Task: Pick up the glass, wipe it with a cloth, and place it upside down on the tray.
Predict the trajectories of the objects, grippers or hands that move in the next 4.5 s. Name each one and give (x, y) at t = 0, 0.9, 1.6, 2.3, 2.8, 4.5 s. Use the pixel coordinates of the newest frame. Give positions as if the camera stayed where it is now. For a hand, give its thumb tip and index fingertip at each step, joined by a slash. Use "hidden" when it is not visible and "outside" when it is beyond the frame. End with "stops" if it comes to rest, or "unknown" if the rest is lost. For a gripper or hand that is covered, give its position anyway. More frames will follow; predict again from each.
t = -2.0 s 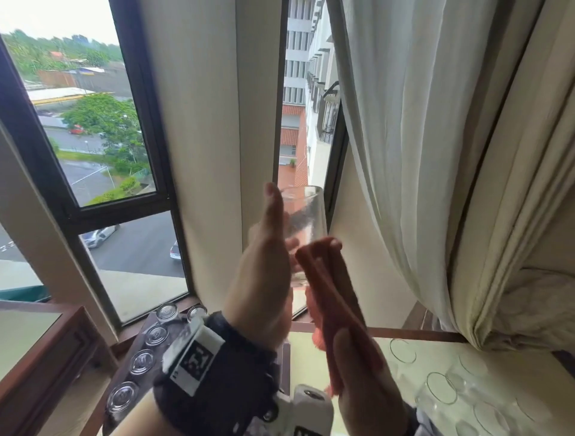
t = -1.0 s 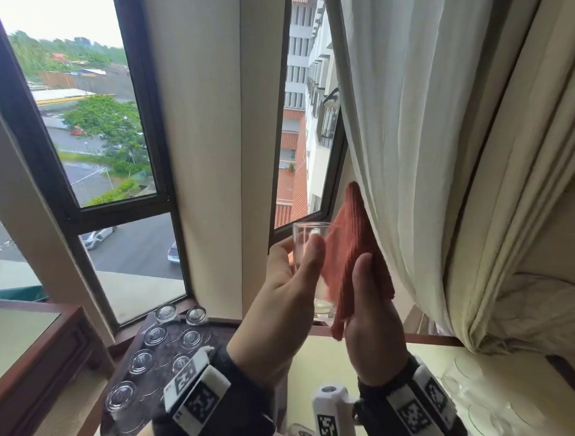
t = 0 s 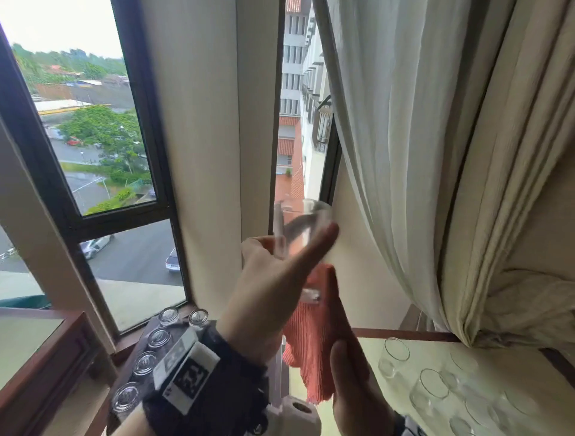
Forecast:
clear drinking glass: (303, 249) (330, 276) (308, 261) (301, 235) (313, 247) (339, 256)
red cloth: (319, 328) (364, 248) (335, 255) (331, 253) (344, 231) (375, 234)
left hand: (342, 242)/(297, 239) (321, 249)/(337, 254) (294, 225)/(320, 239) (286, 206)/(320, 217) (295, 214)/(319, 222) (339, 241)/(342, 237)
right hand: (339, 337)/(326, 286) (353, 272)/(328, 249) (343, 283)/(323, 234) (333, 288)/(314, 239) (351, 252)/(327, 214) (377, 265)/(337, 246)

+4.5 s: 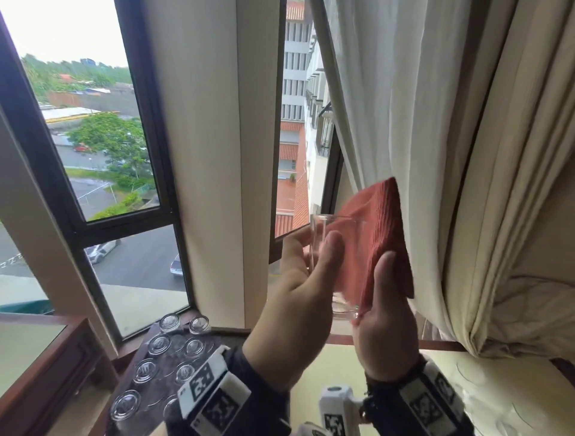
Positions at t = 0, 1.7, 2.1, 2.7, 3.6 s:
clear drinking glass: (337, 265) (307, 245) (309, 265) (314, 258) (286, 255)
red cloth: (373, 243) (328, 278) (329, 244) (346, 257) (308, 305)
left hand: (336, 250)/(340, 245) (291, 227)/(311, 232) (299, 229)/(326, 249) (294, 227)/(328, 240) (264, 232)/(297, 240)
right hand: (373, 276)/(335, 255) (335, 315)/(323, 259) (315, 314)/(299, 259) (357, 289)/(331, 235) (314, 356)/(293, 291)

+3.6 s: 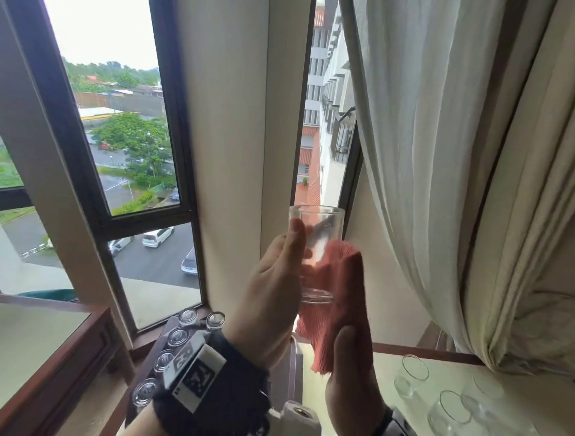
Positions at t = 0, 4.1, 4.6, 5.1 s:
clear drinking glass: (316, 253) (340, 268) (323, 250) (308, 232)
left hand: (298, 230)/(326, 240) (323, 248)/(343, 245) unknown

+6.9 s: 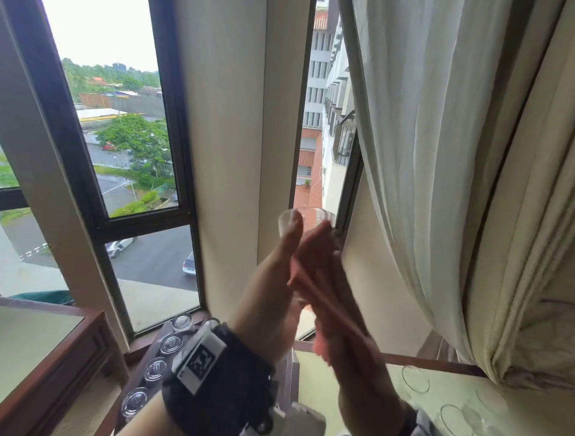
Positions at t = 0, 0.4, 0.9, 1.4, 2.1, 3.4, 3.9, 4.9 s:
clear drinking glass: (304, 243) (316, 248) (294, 260) (331, 259) (344, 284) (339, 267) (330, 258) (352, 265)
red cloth: (326, 288) (326, 316) (348, 257) (387, 270) (389, 253) (392, 264) (363, 271) (357, 286)
left hand: (308, 220)/(332, 236) (335, 276)/(313, 227) (311, 284)/(285, 245) (340, 290)/(312, 244) (345, 308)/(326, 260) (350, 301)/(319, 269) (345, 262)/(353, 269) (353, 277)/(366, 281)
right hand: (336, 314)/(312, 273) (347, 291)/(330, 279) (353, 267)/(334, 248) (363, 292)/(346, 266) (388, 259)/(360, 246) (391, 276)/(372, 273) (361, 303)/(361, 261) (344, 332)/(346, 287)

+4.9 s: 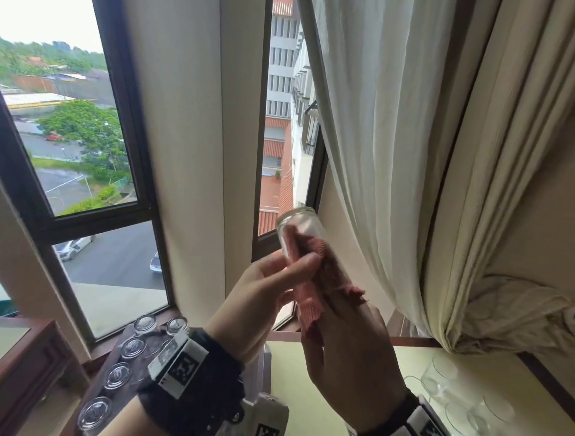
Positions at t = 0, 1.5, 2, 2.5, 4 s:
clear drinking glass: (313, 254) (345, 265) (318, 269) (323, 276) (341, 261)
red cloth: (319, 274) (350, 282) (341, 292) (326, 285) (361, 274)
left hand: (314, 266)/(327, 269) (345, 274)/(340, 281) (312, 234)/(330, 263) (308, 260)/(325, 257) (304, 247)/(325, 254)
right hand: (307, 320)/(308, 276) (362, 283)/(313, 262) (311, 309)/(306, 289) (288, 329)/(295, 273) (333, 278)/(336, 302)

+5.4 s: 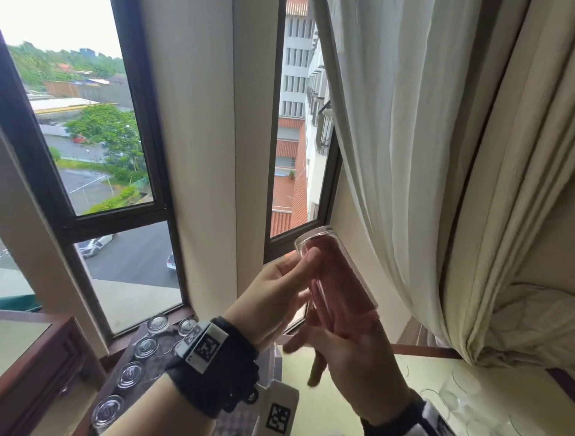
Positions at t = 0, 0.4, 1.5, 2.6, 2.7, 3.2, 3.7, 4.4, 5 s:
clear drinking glass: (336, 279) (333, 282) (275, 298) (225, 348) (222, 345) (226, 335) stops
red cloth: (340, 286) (335, 289) (276, 306) (291, 386) (296, 384) (332, 385) (392, 421) outside outside
clear drinking glass: hidden hidden hidden hidden hidden hidden hidden outside (428, 434)
left hand: (325, 254)/(339, 275) (316, 255)/(336, 273) (259, 275)/(278, 273) (235, 351)/(218, 338) (231, 349)/(214, 336) (236, 335)/(214, 328) (283, 348)/(259, 335) outside (429, 411)/(396, 388)
right hand: (302, 331)/(304, 304) (311, 335)/(295, 285) (242, 350)/(241, 316) (285, 390)/(278, 374) (291, 390)/(283, 373) (328, 388)/(319, 373) (391, 421)/(385, 405) outside outside

